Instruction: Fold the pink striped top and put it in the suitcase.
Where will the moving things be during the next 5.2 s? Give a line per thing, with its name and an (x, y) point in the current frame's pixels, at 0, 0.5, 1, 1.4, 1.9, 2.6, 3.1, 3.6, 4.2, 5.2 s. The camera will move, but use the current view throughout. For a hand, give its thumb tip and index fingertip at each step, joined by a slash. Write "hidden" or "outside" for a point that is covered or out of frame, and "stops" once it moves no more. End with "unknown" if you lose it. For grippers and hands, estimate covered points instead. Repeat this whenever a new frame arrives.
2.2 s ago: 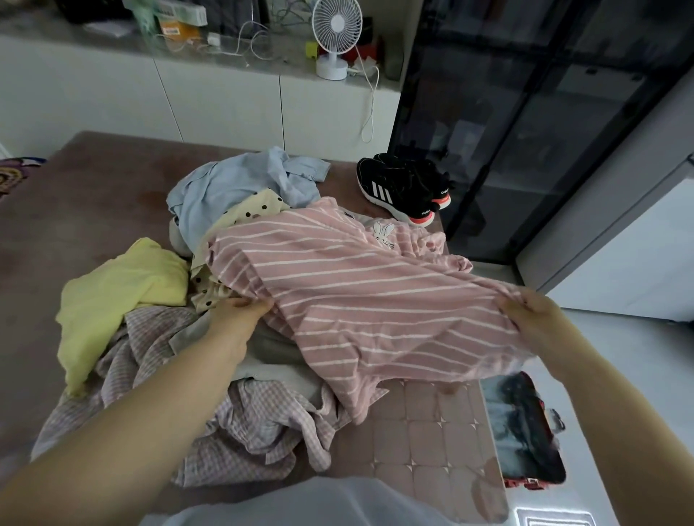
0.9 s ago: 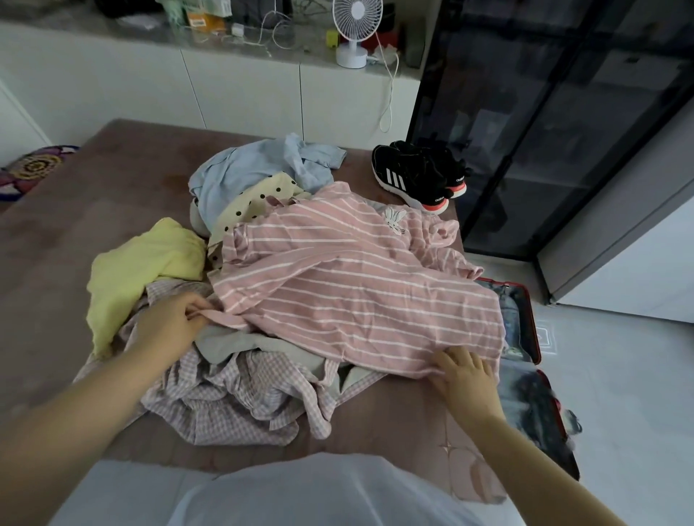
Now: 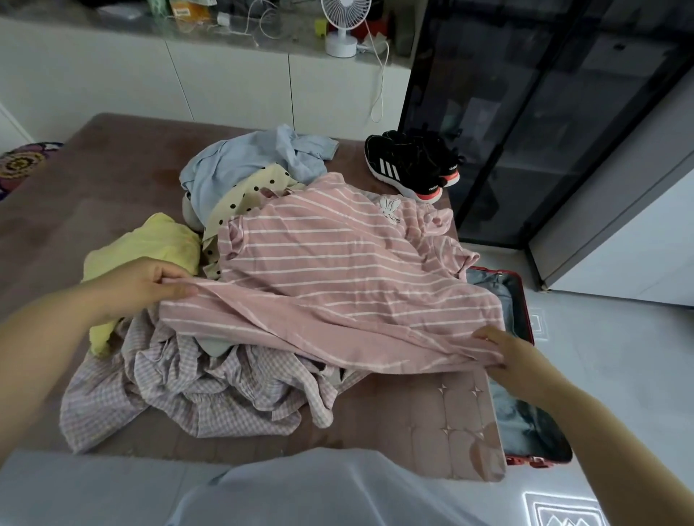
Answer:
pink striped top: (352, 282) (356, 263) (343, 208) (343, 222) (347, 201) (341, 317) (345, 316) (348, 314) (350, 257) (348, 244)
left hand: (209, 292)/(209, 293) (227, 206)/(219, 212) (235, 112)/(230, 116) (272, 259)/(263, 234) (221, 177)/(229, 162) (249, 305)/(263, 287) (262, 240)/(275, 223) (295, 212)/(300, 212) (292, 123)/(293, 124) (206, 267)/(228, 240)
right hand: (484, 370)/(469, 346) (511, 283)/(518, 289) (457, 179)/(467, 170) (410, 284)/(412, 259) (499, 214)/(475, 214) (404, 353)/(400, 336) (425, 274)/(428, 278) (467, 257)/(463, 248) (460, 199)/(460, 196) (505, 319)/(479, 303)

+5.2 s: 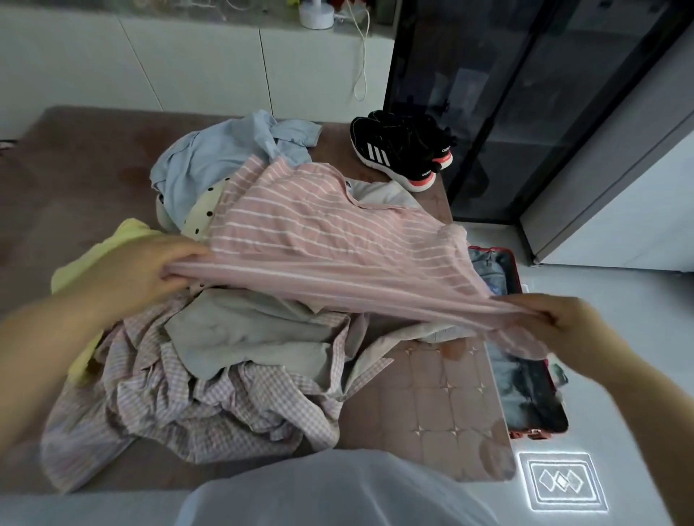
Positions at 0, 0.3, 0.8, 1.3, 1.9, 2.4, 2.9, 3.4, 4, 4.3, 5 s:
pink striped top: (342, 249) (336, 290) (327, 298) (334, 305) (335, 302) (343, 252) (334, 271) (333, 281) (327, 280) (323, 276) (316, 262)
left hand: (186, 284)/(208, 252) (166, 351)/(201, 339) (247, 249)/(263, 239) (313, 178)/(303, 183) (299, 202)/(295, 188) (287, 125)/(279, 124) (302, 336)/(299, 321) (227, 344)/(235, 344) (470, 369)/(470, 297) (470, 296)/(475, 265) (332, 179)/(328, 185)
right hand: (514, 320)/(486, 306) (495, 393)/(476, 394) (428, 285)/(422, 285) (418, 241)/(424, 235) (434, 253)/(445, 253) (468, 194)/(477, 195) (400, 385)/(399, 346) (479, 368)/(462, 360) (479, 348)/(473, 327) (469, 311)/(482, 262) (404, 248)/(410, 234)

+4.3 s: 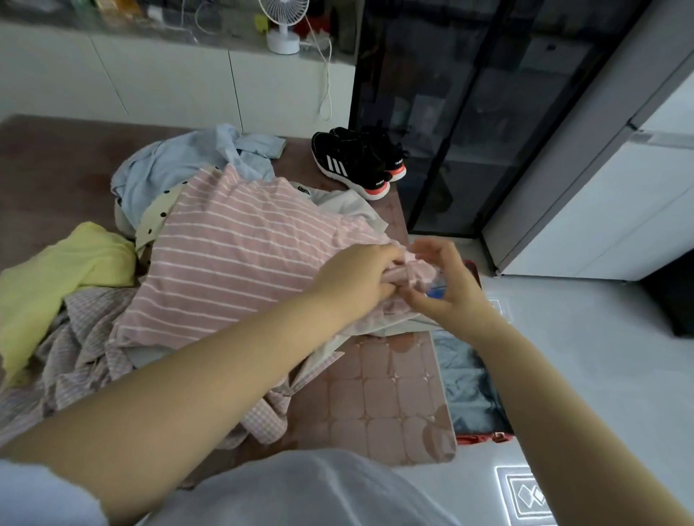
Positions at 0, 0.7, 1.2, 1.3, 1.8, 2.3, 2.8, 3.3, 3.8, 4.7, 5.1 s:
pink striped top: (260, 260) (259, 252) (218, 239) (207, 250) (197, 252) (215, 247) (233, 244) (250, 251) (265, 260) (260, 258) (257, 259)
left hand: (399, 281)/(405, 253) (268, 172)/(267, 179) (96, 226)/(114, 234) (75, 262)/(89, 261) (110, 319)/(110, 283) (169, 342)/(181, 298) (212, 347)/(222, 301) (221, 281)/(241, 280) (272, 250)/(268, 200) (250, 343)/(258, 336) (270, 367)/(273, 313)
right hand: (399, 294)/(408, 249) (351, 245)/(357, 233) (303, 126)/(302, 131) (257, 113)/(254, 125) (260, 226)/(256, 208) (249, 336)/(227, 339) (336, 287)/(279, 267) (334, 230)/(321, 230) (306, 180)/(306, 184) (330, 344)/(344, 327) (337, 322)/(330, 321)

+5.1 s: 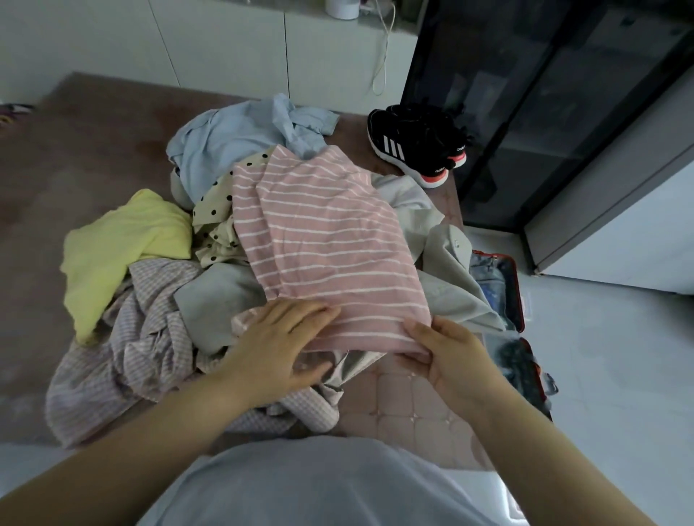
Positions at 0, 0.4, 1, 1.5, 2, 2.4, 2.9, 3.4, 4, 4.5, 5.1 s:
pink striped top: (331, 249) (325, 227) (323, 248) (319, 243) (327, 185) (320, 188) (322, 176) (339, 300) (334, 296) (344, 305) (427, 361)
left hand: (332, 360)/(337, 305) (346, 287)/(306, 246) (268, 333)/(269, 298) (240, 342)/(268, 315) (268, 101)/(270, 81) (292, 236)/(287, 202) (290, 192)/(305, 182) (300, 296)/(305, 291) (329, 310)/(307, 264) (294, 295)/(286, 262) (385, 354)/(352, 312)
right hand: (406, 322)/(398, 320) (394, 254)/(377, 259) (420, 320)/(409, 305) (413, 335)/(413, 330) (388, 144)/(389, 143) (357, 229)/(358, 197) (377, 211)/(351, 193) (392, 314)/(394, 304) (384, 272)/(410, 265) (385, 286)/(391, 305) (480, 366)/(472, 357)

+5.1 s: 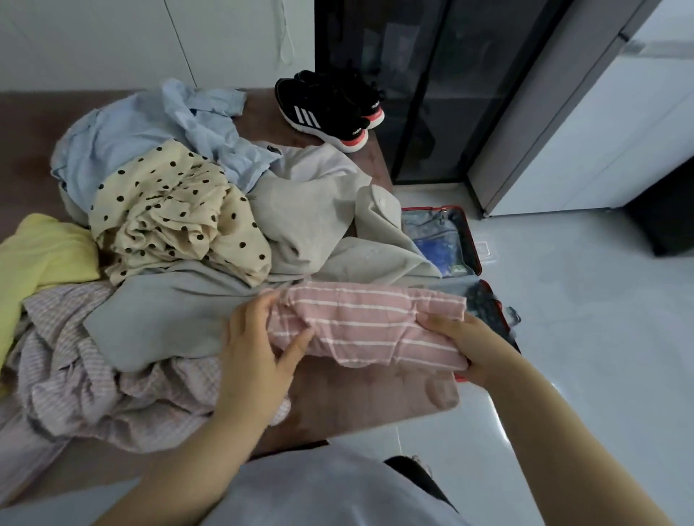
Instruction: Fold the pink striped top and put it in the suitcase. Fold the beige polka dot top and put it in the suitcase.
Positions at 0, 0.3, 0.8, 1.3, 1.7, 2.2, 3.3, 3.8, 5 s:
pink striped top: (363, 325) (451, 355) (521, 322) (507, 301) (465, 297) (453, 303) hidden hidden hidden
beige polka dot top: (176, 217) (176, 217) (176, 217) (176, 217) (176, 217) (176, 217) (176, 217) (176, 217) (253, 187)
left hand: (312, 329)/(278, 295) (422, 351)/(368, 330) (487, 310)/(453, 301) (481, 294)/(460, 290) (446, 294)/(432, 284) (445, 328)/(438, 318) (493, 266)/(470, 237) (308, 279)/(278, 242) (58, 57)/(63, 73)
right hand: (414, 317)/(410, 311) (497, 354)/(486, 344) (573, 316)/(540, 312) (538, 289)/(523, 299) (485, 288)/(480, 293) (458, 317)/(457, 304) (466, 248)/(460, 219) (358, 260)/(357, 227) (416, 143)/(409, 147)

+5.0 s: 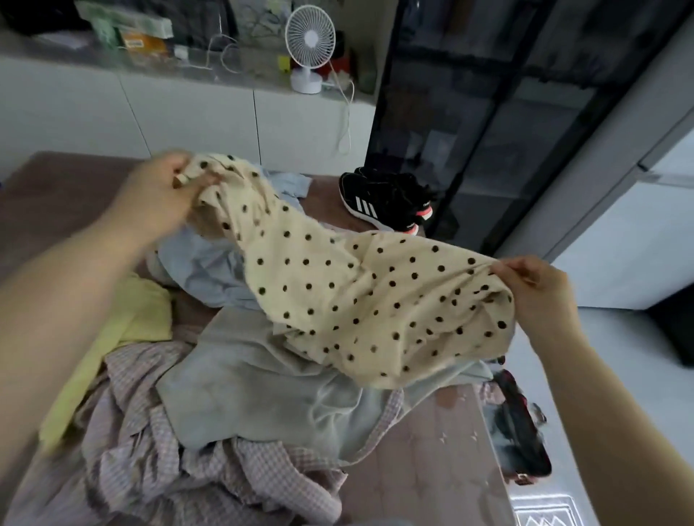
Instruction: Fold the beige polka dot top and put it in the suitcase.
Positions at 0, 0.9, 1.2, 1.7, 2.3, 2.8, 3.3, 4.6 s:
beige polka dot top: (352, 287) (318, 313) (369, 279) (364, 289) (365, 285) (342, 321) (332, 325) (339, 329)
left hand: (218, 170)/(215, 180) (198, 241)/(203, 231) (242, 170)/(243, 170) (345, 306)/(329, 279) (280, 283)/(293, 280) (251, 394)/(281, 381) (248, 261)/(233, 249) (338, 237)/(338, 242)
right hand: (493, 263)/(489, 268) (414, 314)/(418, 320) (462, 234)/(457, 232) (383, 339)/(389, 318) (450, 294)/(436, 288) (402, 383)/(391, 383) (420, 313)/(418, 314) (444, 324)/(456, 297)

